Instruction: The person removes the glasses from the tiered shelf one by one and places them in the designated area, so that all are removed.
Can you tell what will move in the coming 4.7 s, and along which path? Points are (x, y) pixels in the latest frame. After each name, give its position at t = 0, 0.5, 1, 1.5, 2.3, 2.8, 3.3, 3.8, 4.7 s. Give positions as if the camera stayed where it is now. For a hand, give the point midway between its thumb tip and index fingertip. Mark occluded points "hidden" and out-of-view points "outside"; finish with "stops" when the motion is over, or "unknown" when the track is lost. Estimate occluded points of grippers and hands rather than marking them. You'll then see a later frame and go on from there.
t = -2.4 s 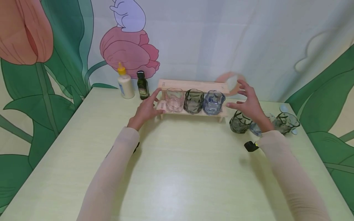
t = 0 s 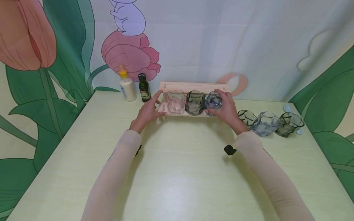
blue faceted glass: (214, 103) (215, 103) (219, 103) (222, 109) (230, 124) (236, 129) (242, 135) (245, 138) (246, 139)
right hand: (208, 101) (209, 101) (213, 102) (215, 107) (223, 120) (228, 125) (234, 130) (237, 132) (238, 134)

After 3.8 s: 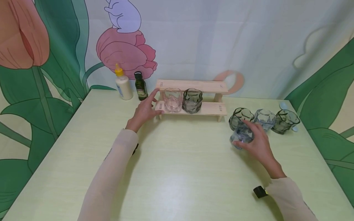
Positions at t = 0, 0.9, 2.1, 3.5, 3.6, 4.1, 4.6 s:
blue faceted glass: (242, 136) (243, 137) (250, 137) stops
right hand: (234, 130) (235, 132) (229, 112) (194, 101) (192, 100) (188, 99) (189, 98)

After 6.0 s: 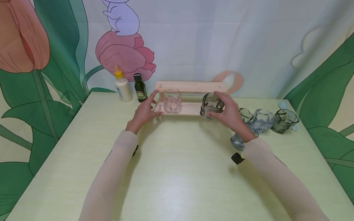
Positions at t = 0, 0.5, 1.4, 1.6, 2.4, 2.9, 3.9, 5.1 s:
dark green faceted glass: (212, 106) (227, 111) (257, 121) (261, 123) (274, 130) (277, 131) (269, 138) (268, 138)
right hand: (208, 103) (221, 108) (248, 117) (253, 119) (266, 125) (270, 126) (262, 133) (262, 130)

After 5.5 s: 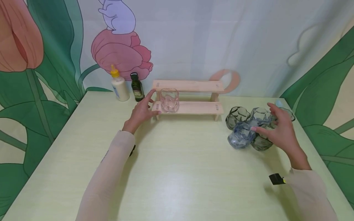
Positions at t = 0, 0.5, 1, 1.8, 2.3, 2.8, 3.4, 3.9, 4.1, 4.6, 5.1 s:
pink faceted glass: (170, 101) (170, 101) (170, 101) (170, 101) (170, 101) (169, 101) (169, 101) (168, 102) (170, 102) (172, 103) (181, 102)
right hand: (254, 115) (225, 103) (200, 99) (175, 101) (170, 101) (168, 100) (168, 99) (168, 100) (169, 101) (171, 101) (179, 101)

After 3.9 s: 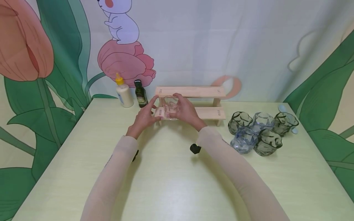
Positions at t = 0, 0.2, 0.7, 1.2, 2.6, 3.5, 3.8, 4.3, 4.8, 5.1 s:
pink faceted glass: (171, 107) (172, 107) (175, 108) (183, 107) (231, 111) (263, 117) (276, 119) (291, 124) (301, 130) (301, 134)
right hand: (171, 105) (171, 106) (174, 106) (181, 106) (225, 108) (256, 113) (268, 115) (282, 121) (292, 125) (291, 130)

